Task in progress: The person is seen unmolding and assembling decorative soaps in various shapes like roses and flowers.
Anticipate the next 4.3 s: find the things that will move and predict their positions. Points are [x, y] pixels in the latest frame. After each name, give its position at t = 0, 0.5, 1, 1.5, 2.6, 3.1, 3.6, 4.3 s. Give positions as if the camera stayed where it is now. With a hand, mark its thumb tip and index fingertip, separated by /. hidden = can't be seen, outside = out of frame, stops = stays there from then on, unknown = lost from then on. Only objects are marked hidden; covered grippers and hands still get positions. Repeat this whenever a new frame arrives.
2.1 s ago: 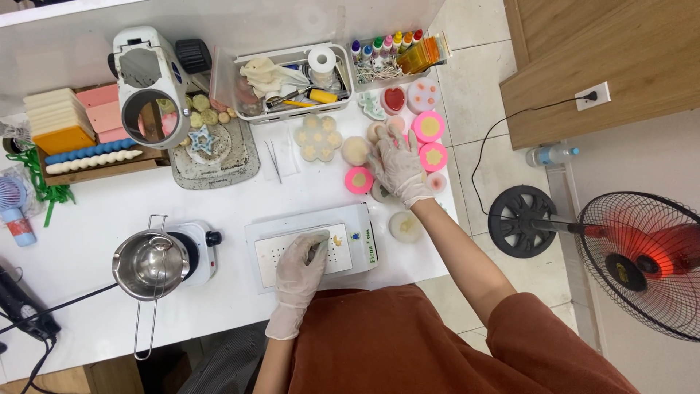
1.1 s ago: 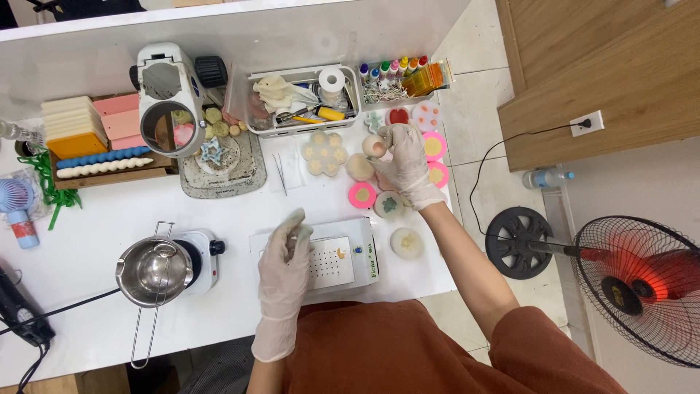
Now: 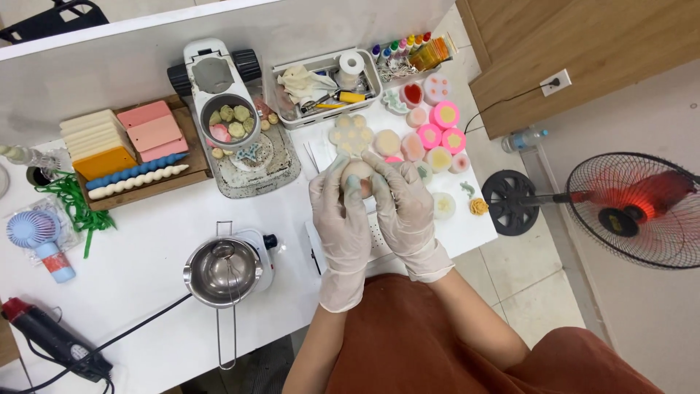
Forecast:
small translucent silicone mold: [357, 177] [376, 189] [380, 201] [389, 213] [430, 248] [423, 251] [382, 246] [387, 257]
small peach rosebud soap: [360, 184] [376, 197] [382, 212] [390, 224] [443, 254] [432, 257] [420, 273] [439, 261]
left hand: [354, 183]/[344, 160] [364, 193]/[360, 168] [366, 216]/[363, 180] [369, 211]/[373, 192] [413, 231]/[415, 224] [404, 229]/[411, 225] [383, 244]/[370, 234] [379, 265]/[371, 244]
right hand: [373, 181]/[369, 154] [398, 179]/[397, 173] [407, 188]/[403, 193] [413, 213]/[412, 206] [461, 245]/[456, 221] [454, 249]/[449, 232] [413, 294]/[419, 253] [441, 265]/[427, 235]

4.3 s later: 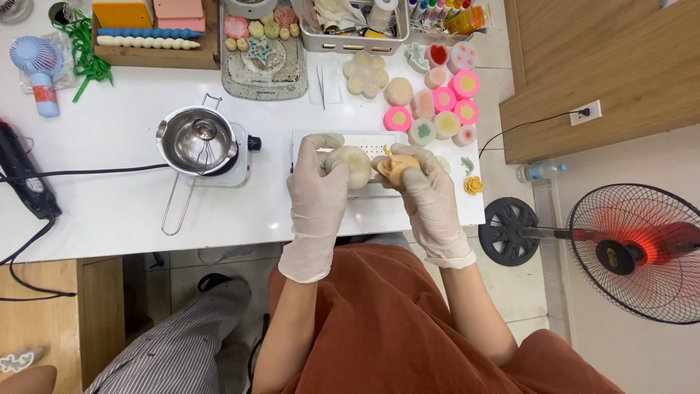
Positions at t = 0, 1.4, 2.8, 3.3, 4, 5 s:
small translucent silicone mold: [350, 166] [347, 159] [365, 200] [352, 223] [456, 147] [442, 148]
small peach rosebud soap: [398, 167] [482, 199] stops
left hand: [339, 168]/[336, 143] [338, 174]/[338, 134] [368, 207]/[356, 180] [360, 242]/[356, 213] [362, 221]/[353, 200] [369, 210]/[362, 193]
right hand: [399, 175]/[395, 151] [475, 198]/[489, 194] [370, 221]/[370, 180] [363, 247]/[359, 198] [444, 149]/[464, 137] [432, 152]/[453, 137]

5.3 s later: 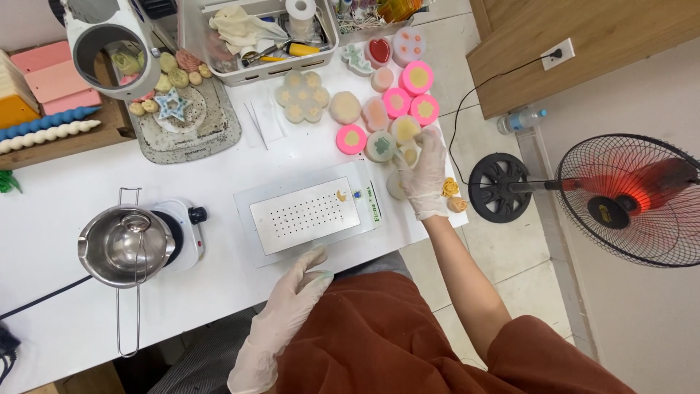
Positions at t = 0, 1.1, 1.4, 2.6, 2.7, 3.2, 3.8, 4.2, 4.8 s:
small translucent silicone mold: [408, 155] hidden hidden hidden [405, 214] stops
large translucent silicone mold: [345, 107] [345, 107] [344, 107] [316, 211] [310, 219] [316, 238] [320, 222] stops
large yellow flower soap: [345, 106] [345, 106] [344, 107] [316, 211] [309, 221] [316, 239] [319, 220] [317, 213] [320, 219]
left hand: [328, 276]/[322, 250] [328, 278]/[332, 262] [324, 281]/[326, 260] [286, 218]/[285, 181] [277, 226]/[284, 187] [262, 236]/[295, 194] [256, 226]/[302, 205] [257, 222]/[297, 195] [279, 219]/[294, 190]
right hand: [392, 158]/[416, 133] [349, 131]/[346, 107] [342, 125]/[344, 85] [312, 212]/[317, 176] [310, 219]/[314, 196] [350, 216]/[328, 211] [363, 188]/[346, 197] [360, 182]/[345, 193] [339, 207]/[335, 204]

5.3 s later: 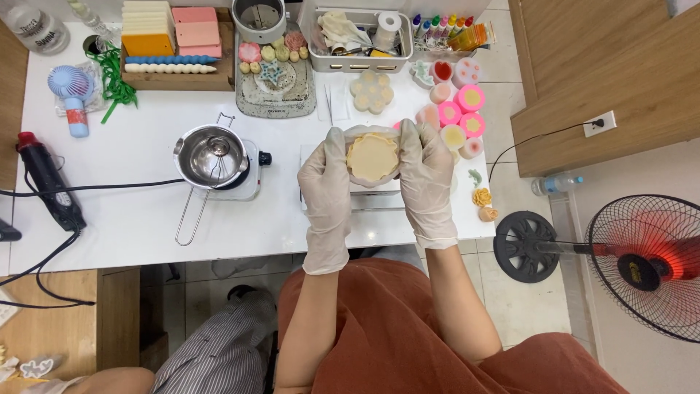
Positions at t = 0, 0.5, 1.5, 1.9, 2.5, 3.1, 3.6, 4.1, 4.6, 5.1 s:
large translucent silicone mold: [372, 156] [367, 155] [359, 151] [352, 151] [364, 148] [364, 154] [354, 156] [354, 158] [353, 162] [360, 161]
large yellow flower soap: [372, 156] [366, 154] [359, 151] [350, 150] [363, 147] [363, 156] [351, 158] [349, 156] [352, 153] [372, 160]
left hand: [334, 135]/[357, 137] [328, 135]/[352, 135] [323, 138]/[341, 138] [309, 137]/[329, 138] [336, 134]/[353, 132] [334, 138]/[347, 132] [315, 136]/[331, 140] [324, 143]/[340, 144] [322, 147]/[337, 143] [337, 145]/[352, 146]
right hand: [404, 128]/[394, 138] [404, 128]/[394, 152] [391, 137]/[383, 145] [386, 140]/[379, 143] [386, 142]/[379, 147] [384, 138]/[380, 145] [381, 142]/[380, 150] [384, 139]/[377, 147] [376, 140]/[363, 148] [381, 143]/[369, 143]

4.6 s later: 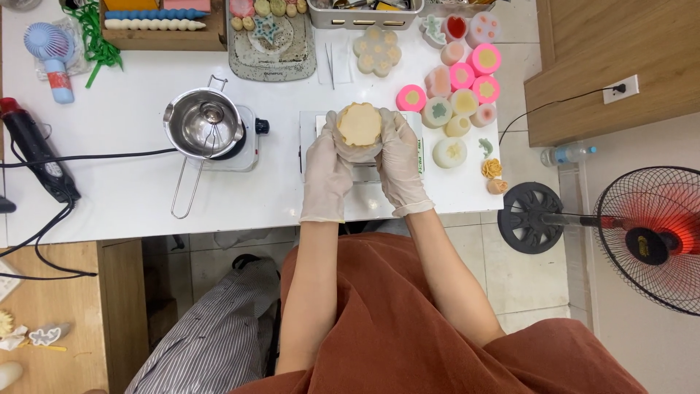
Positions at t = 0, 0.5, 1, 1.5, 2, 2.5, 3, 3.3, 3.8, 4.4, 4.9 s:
large translucent silicone mold: [360, 136] [367, 134] [389, 137] [400, 134] [415, 122] [416, 121] [430, 127] [450, 125] [483, 130] [598, 167] [594, 183]
large yellow flower soap: [359, 125] [380, 133] [402, 142] [414, 129] [392, 123] [385, 123] [364, 130] [358, 141] [358, 135] [466, 194] [464, 193]
left hand: [327, 118]/[343, 114] [343, 116]/[359, 117] [363, 125]/[376, 124] [372, 124]/[365, 117] [387, 127]/[379, 103] [366, 122]/[382, 112] [341, 122]/[366, 119] [338, 123]/[354, 123] [371, 165]/[354, 114] [458, 173]/[460, 187] [462, 169]/[454, 190]
right hand: [386, 112]/[371, 120] [390, 115]/[377, 114] [415, 108]/[373, 102] [427, 111]/[402, 106] [432, 105]/[428, 96] [434, 101]/[434, 87] [461, 95]/[440, 83] [481, 96]/[453, 94] [514, 104]/[485, 102] [643, 157]/[613, 146] [634, 177]/[608, 165]

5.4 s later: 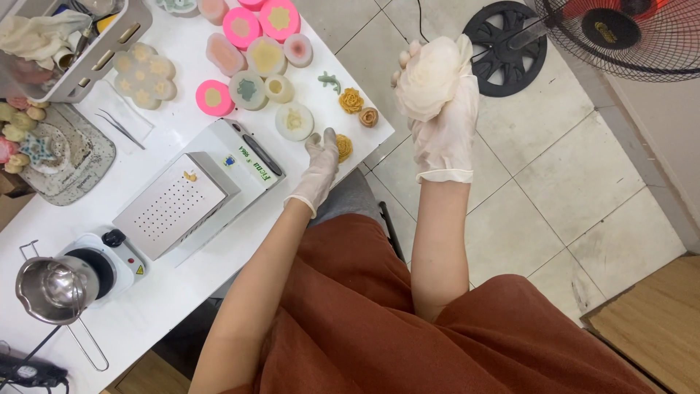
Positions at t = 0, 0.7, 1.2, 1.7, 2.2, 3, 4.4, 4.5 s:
large translucent silicone mold: [431, 78] [400, 91] [246, 190] [181, 247] [148, 283] [123, 292] [153, 224] [156, 226]
large yellow flower soap: [341, 148] [340, 163] stops
left hand: [331, 129]/[324, 140] [323, 133]/[330, 149] [194, 202]/[241, 165] [140, 251]/[158, 220] [126, 278]/[139, 250] [110, 290]/[117, 275] [153, 207]/[144, 217] [155, 207]/[146, 216]
right hand: [470, 42]/[426, 44] [434, 50]/[395, 54] [252, 144]/[230, 158] [174, 207]/[166, 220] [115, 259]/[115, 253] [140, 289]/[129, 265] [176, 229]/[160, 204] [177, 223]/[168, 202]

